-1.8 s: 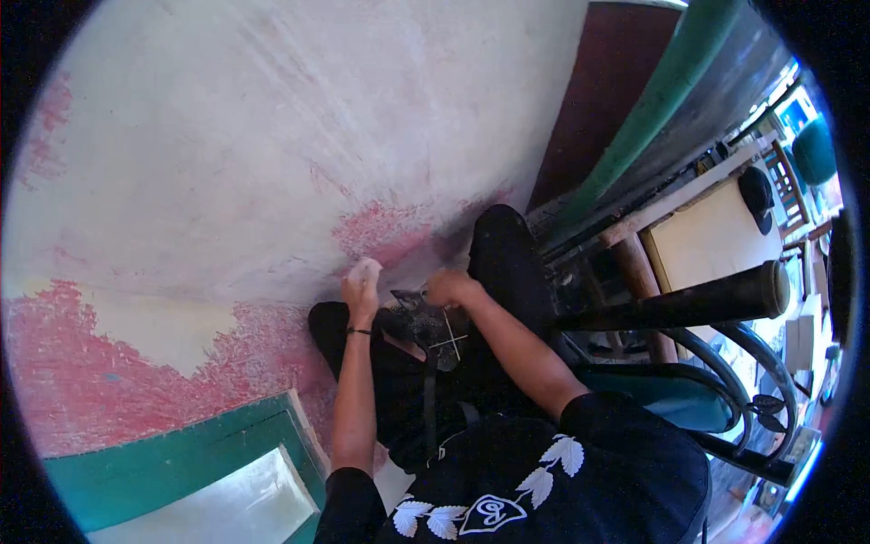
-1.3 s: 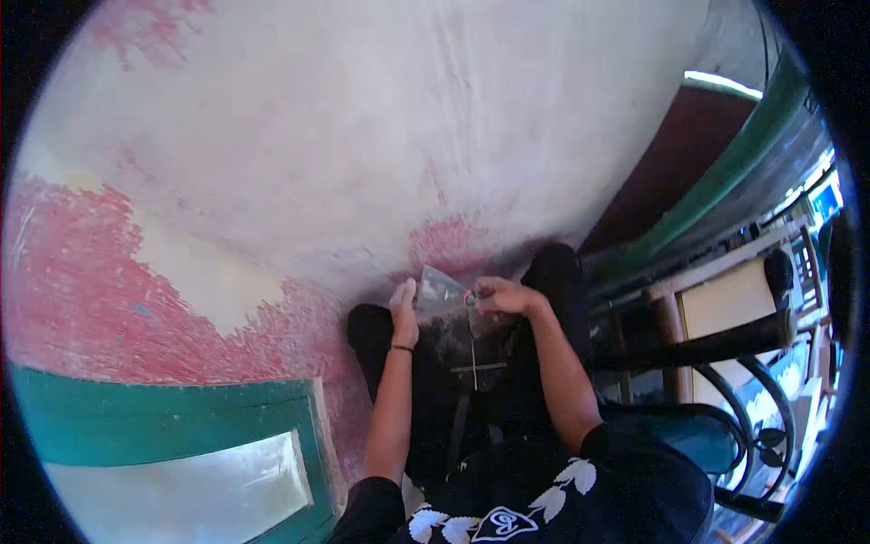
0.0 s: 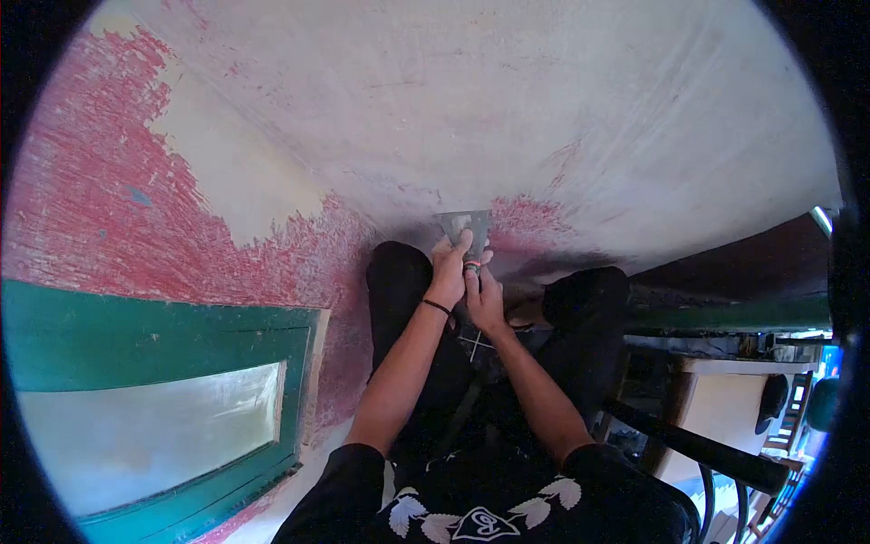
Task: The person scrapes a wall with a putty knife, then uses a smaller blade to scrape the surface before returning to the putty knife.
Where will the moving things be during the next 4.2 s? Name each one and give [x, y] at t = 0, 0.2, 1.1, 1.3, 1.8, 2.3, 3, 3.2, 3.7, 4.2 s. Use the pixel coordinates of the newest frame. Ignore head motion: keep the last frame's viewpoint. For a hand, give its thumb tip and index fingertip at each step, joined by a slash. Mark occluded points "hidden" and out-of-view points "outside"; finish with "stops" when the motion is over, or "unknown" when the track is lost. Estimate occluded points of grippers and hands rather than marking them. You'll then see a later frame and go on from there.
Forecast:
left hand: [468, 230]/[473, 229] [466, 229]/[470, 228] [461, 221]/[468, 219] [464, 213]/[471, 213] [467, 220]/[472, 220] [464, 224]/[469, 225] [466, 217]/[472, 223] stops
right hand: [471, 271]/[470, 265] [468, 270]/[466, 263] [466, 274]/[467, 285] [470, 271]/[472, 274] stops

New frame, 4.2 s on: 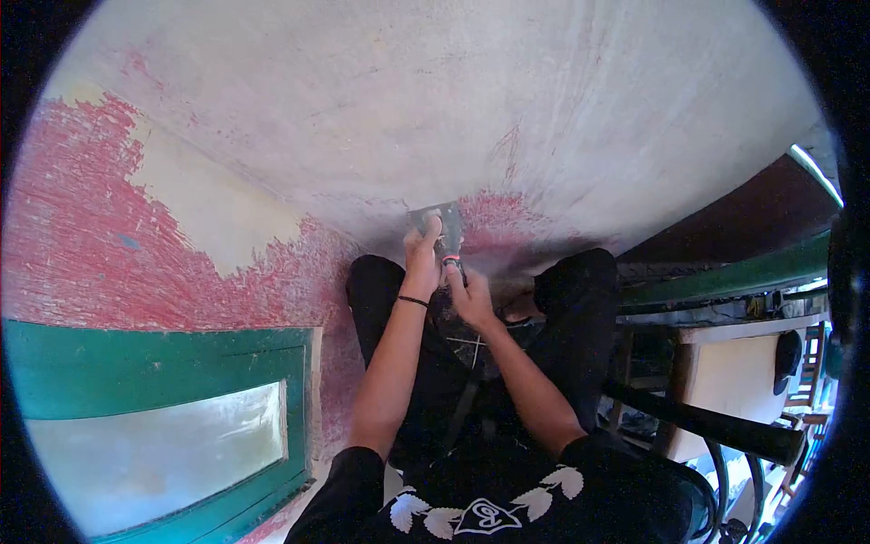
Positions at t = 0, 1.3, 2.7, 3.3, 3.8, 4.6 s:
right hand: [450, 267]/[451, 275] [453, 268]/[456, 276] [450, 268]/[452, 286] [451, 269]/[456, 283] [452, 260]/[455, 276] [458, 265]/[465, 288]

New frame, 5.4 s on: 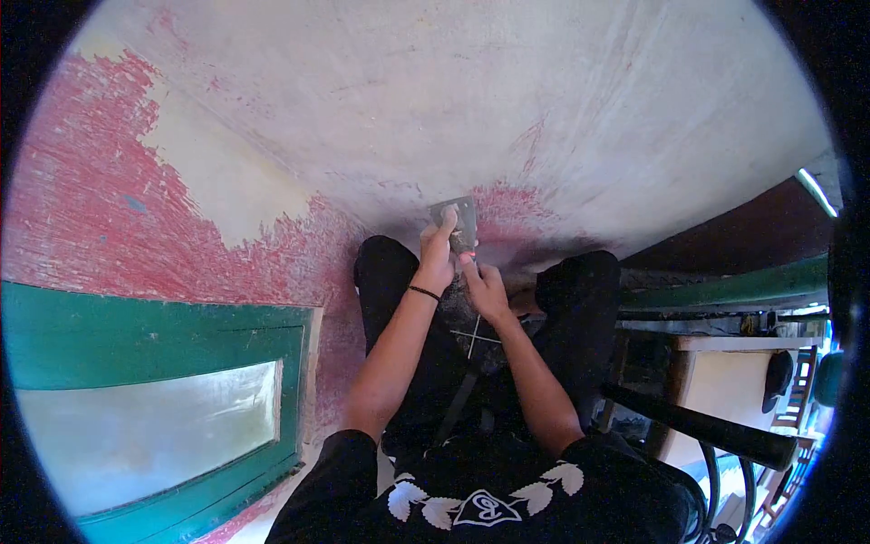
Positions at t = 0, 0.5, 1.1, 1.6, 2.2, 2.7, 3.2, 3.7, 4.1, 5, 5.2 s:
wide metal putty knife: [461, 226] [464, 227] [469, 222] [466, 227] [463, 226] [464, 229] [461, 229] [468, 228] [473, 226] [489, 243] [498, 234]
left hand: [449, 205]/[460, 214] [451, 208]/[465, 217] [458, 209]/[469, 213] [455, 208]/[466, 212] [452, 208]/[464, 214] [455, 213]/[464, 218] [455, 215]/[463, 218] [459, 210]/[467, 213] [464, 212]/[473, 213] [491, 231]/[494, 237] [502, 229]/[506, 230]
right hand: [464, 259]/[466, 281] [469, 256]/[477, 267] [475, 251]/[477, 263] [469, 255]/[471, 272] [465, 256]/[466, 273] [465, 256]/[466, 262] [462, 260]/[460, 270] [467, 255]/[467, 268] [473, 254]/[474, 275] [487, 258]/[485, 275] [500, 249]/[493, 275]

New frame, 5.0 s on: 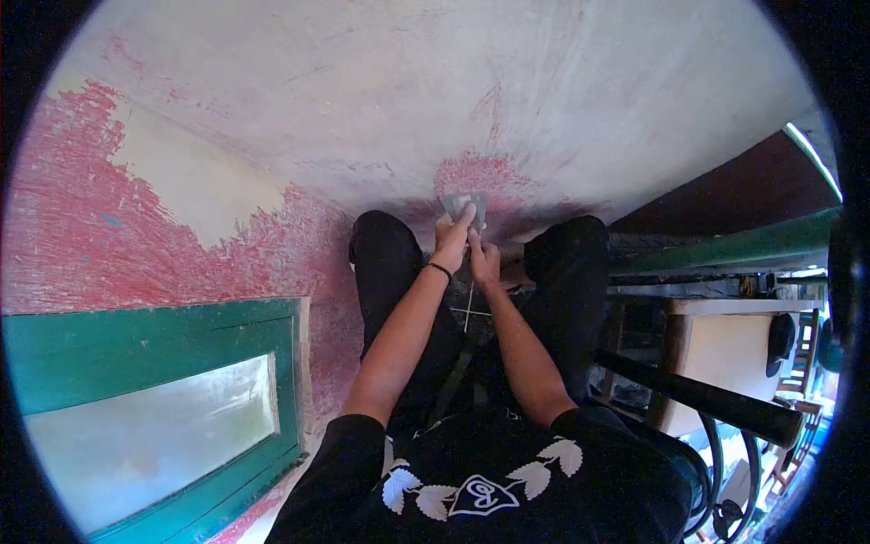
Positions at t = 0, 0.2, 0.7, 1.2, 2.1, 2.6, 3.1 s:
wide metal putty knife: [469, 216] [477, 206] [501, 211] [507, 189] [504, 201] [509, 195] [506, 202]
left hand: [469, 204]/[474, 210] [479, 201]/[484, 202] [505, 202]/[510, 208] [507, 190]/[519, 199] [512, 195]/[516, 197] [514, 190]/[518, 192] [511, 197]/[516, 199]
right hand: [469, 232]/[469, 248] [481, 221]/[476, 248] [502, 219]/[495, 239] [514, 201]/[488, 230] [507, 211]/[492, 238] [515, 206]/[501, 236] [513, 211]/[500, 240]

